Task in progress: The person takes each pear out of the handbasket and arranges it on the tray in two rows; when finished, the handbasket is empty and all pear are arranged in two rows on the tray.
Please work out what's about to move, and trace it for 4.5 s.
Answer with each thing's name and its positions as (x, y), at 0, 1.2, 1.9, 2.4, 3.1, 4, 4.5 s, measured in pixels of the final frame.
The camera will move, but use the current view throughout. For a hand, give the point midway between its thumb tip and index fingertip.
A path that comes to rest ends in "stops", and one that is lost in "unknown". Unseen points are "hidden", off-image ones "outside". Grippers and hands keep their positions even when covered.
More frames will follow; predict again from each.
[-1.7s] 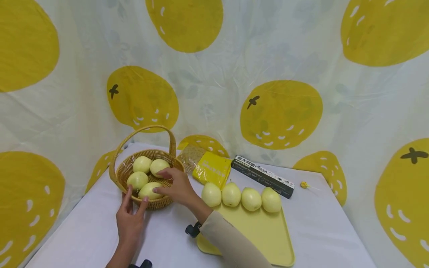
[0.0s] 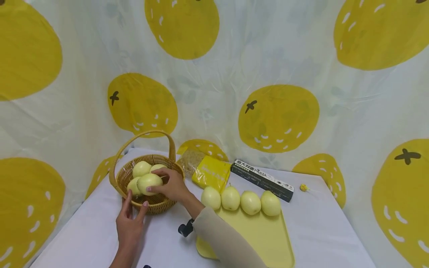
pale yellow pear: (149, 184) (184, 194) (201, 214) (207, 224) (208, 221) (210, 218) (211, 216)
right hand: (152, 181) (189, 193) (204, 213) (209, 225) (213, 221) (182, 203) (165, 193)

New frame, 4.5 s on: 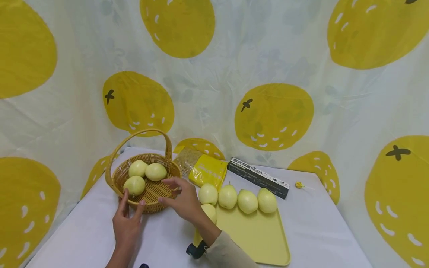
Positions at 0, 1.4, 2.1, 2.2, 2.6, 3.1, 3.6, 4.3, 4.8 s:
pale yellow pear: (156, 172) (154, 171) (152, 178) (152, 177) (152, 178) (155, 170) (159, 169) (174, 181) (191, 190)
right hand: (162, 191) (153, 171) (154, 179) (154, 178) (153, 179) (155, 168) (161, 167) (177, 180) (195, 189)

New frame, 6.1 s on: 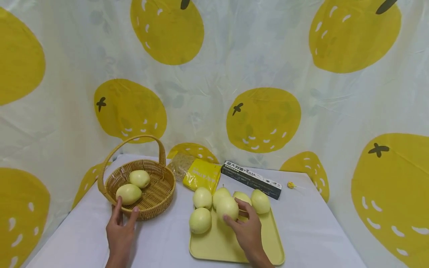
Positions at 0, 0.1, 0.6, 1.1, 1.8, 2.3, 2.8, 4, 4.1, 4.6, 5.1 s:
pale yellow pear: (227, 209) (229, 211) (228, 218) (222, 221) stops
right hand: (233, 207) (234, 209) (234, 218) (228, 220) (233, 210) (215, 194) (194, 187) (147, 186) (146, 186) (141, 188) (144, 195)

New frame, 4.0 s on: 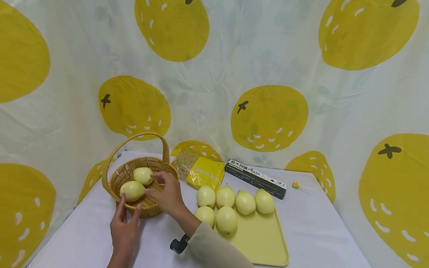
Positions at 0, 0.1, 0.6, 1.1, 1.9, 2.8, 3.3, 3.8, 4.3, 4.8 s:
pale yellow pear: (132, 191) (132, 191) (132, 191) (132, 191) (132, 191) (134, 193) (136, 190) (139, 179) (149, 179) (162, 180)
right hand: (151, 183) (149, 183) (145, 186) (147, 193) (139, 191) (135, 194) (136, 189) (142, 176) (151, 175) (166, 175)

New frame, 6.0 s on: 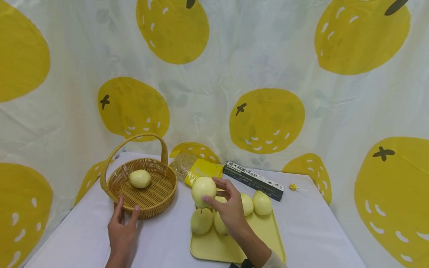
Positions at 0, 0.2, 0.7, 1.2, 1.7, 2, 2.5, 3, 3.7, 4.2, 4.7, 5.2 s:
pale yellow pear: (204, 191) (211, 193) (229, 198) (246, 206) (257, 210) (260, 214) (254, 221) (246, 225) stops
right hand: (211, 188) (219, 190) (237, 195) (255, 202) (265, 207) (268, 211) (262, 216) (255, 219) (246, 202) (220, 202) (199, 200) (185, 197)

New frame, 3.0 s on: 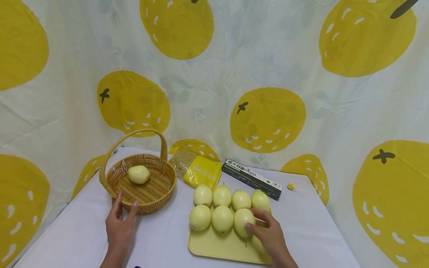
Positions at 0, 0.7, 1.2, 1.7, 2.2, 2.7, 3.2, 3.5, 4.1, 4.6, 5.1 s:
right hand: (254, 217) (246, 201) (220, 199) (199, 197) (185, 194) (175, 189) (162, 186) (159, 185) (155, 180) (149, 174) (142, 171)

